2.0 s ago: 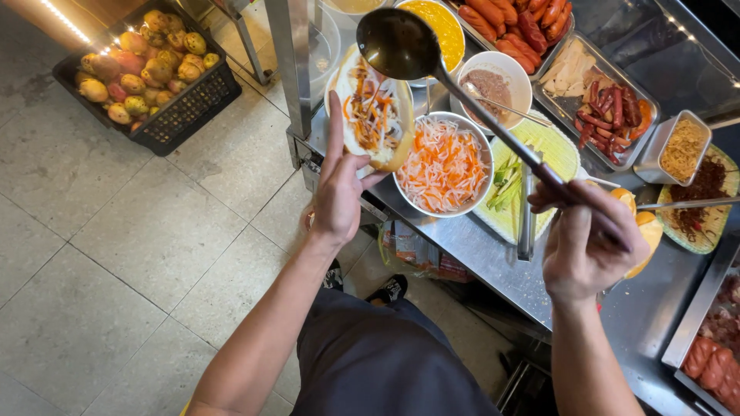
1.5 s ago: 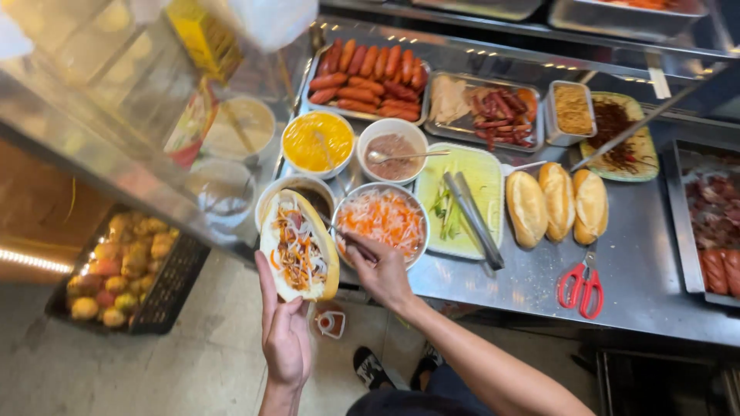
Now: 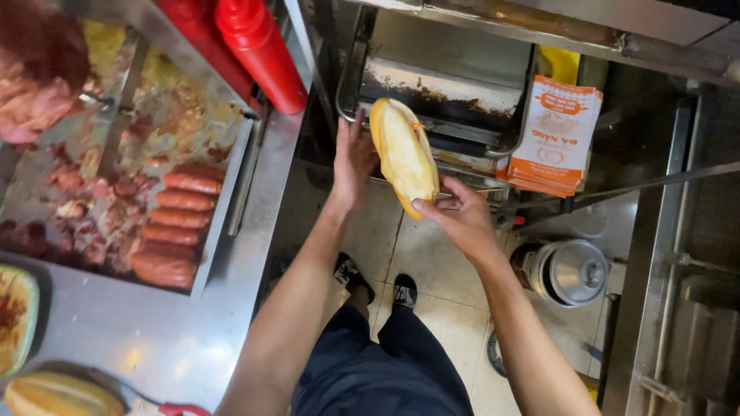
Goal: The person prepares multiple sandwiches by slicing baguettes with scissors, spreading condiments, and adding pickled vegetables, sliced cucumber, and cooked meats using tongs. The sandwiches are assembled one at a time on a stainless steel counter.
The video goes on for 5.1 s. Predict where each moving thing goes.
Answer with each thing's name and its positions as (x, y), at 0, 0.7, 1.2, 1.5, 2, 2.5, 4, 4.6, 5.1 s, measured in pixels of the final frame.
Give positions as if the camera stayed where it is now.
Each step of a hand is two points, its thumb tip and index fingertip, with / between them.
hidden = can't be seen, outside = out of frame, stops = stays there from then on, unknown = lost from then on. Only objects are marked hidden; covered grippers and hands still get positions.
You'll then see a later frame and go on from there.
baguette sandwich with pickled vegetables: (405, 156) (432, 129) hidden hidden hidden hidden hidden hidden hidden
slit golden baguette: (64, 396) (64, 396) (64, 396) (64, 396) (64, 396) (31, 356) (83, 249) (86, 256) (86, 256)
sandwich press lid with handle: (445, 69) (488, 76) (479, 81) (474, 84) (452, 103) stops
left hand: (357, 133)/(375, 115) (414, 76)/(412, 63) unknown
right hand: (413, 204)/(427, 178) (429, 157)/(436, 155) (421, 108)/(421, 115) (401, 167)/(395, 176) (324, 197)/(325, 214) (148, 389)/(144, 383) (64, 310)/(22, 278) outside outside

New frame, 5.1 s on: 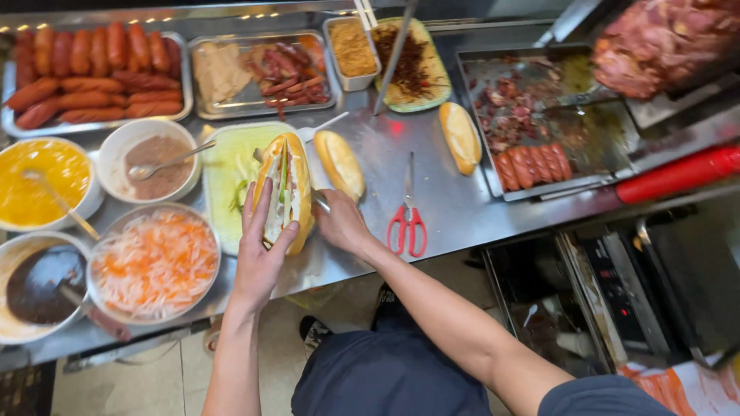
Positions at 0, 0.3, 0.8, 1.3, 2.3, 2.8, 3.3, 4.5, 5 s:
baguette sandwich with cucumber: (283, 192) (364, 167) (436, 138) (342, 144) (154, 118) (168, 116) (169, 114) (237, 96) (229, 105)
metal tongs: (317, 200) (465, 148) (519, 115) (383, 117) (263, 75) (269, 65) (267, 66) (323, 53) (310, 69)
left hand: (301, 228)/(270, 181) (376, 200)/(354, 152) (455, 171)/(424, 126) (377, 164)/(318, 135) (198, 147)/(118, 103) (204, 142)/(128, 107) (206, 138)/(129, 104) (274, 126)/(204, 81) (268, 135)/(188, 99)
right hand: (319, 208)/(323, 191) (468, 170)/(476, 161) (532, 132)/(539, 119) (411, 127)/(410, 109) (274, 79)/(271, 65) (270, 71)/(269, 55) (265, 72)/(268, 57) (331, 67)/(335, 51) (319, 83)/(325, 62)

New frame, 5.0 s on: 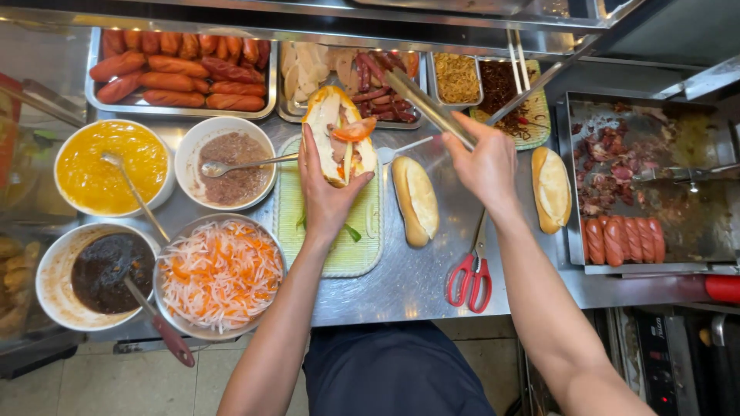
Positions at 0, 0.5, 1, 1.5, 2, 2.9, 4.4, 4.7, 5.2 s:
baguette sandwich with cucumber: (340, 136) (330, 146) (391, 139) (521, 170) (626, 206) (605, 199) (593, 181) (516, 205) (205, 154)
metal tongs: (431, 110) (417, 117) (464, 190) (612, 238) (686, 202) (684, 196) (662, 228) (610, 235) outside
left hand: (372, 176)/(301, 124) (362, 185)/(290, 135) (422, 184)/(357, 128) (533, 223)/(494, 156) (627, 247)/(603, 181) (605, 243)/(586, 175) (603, 230)/(562, 160) (543, 247)/(468, 180) (277, 210)/(119, 128)
right hand: (445, 136)/(455, 113) (429, 135)/(433, 117) (479, 223)/(490, 197) (637, 277)/(649, 252) (691, 225)/(698, 214) (689, 223)/(699, 209) (691, 257)/(688, 226) (650, 258)/(643, 218) outside

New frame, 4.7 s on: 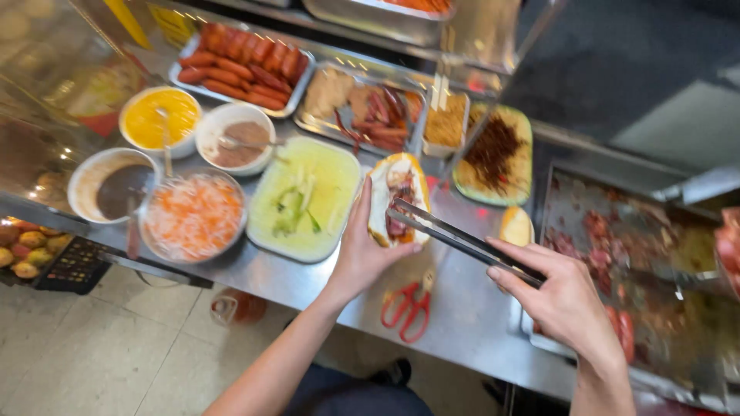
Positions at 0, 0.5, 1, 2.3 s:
baguette sandwich with cucumber: (399, 202) (166, 89) (159, 76) (201, 100)
metal tongs: (466, 243) outside outside (249, 98)
left hand: (418, 247)/(362, 171) (197, 135)/(127, 63) (177, 115)/(132, 56) (238, 148)/(158, 82)
right hand: (494, 270)/(495, 234) outside outside (260, 124)/(278, 100)

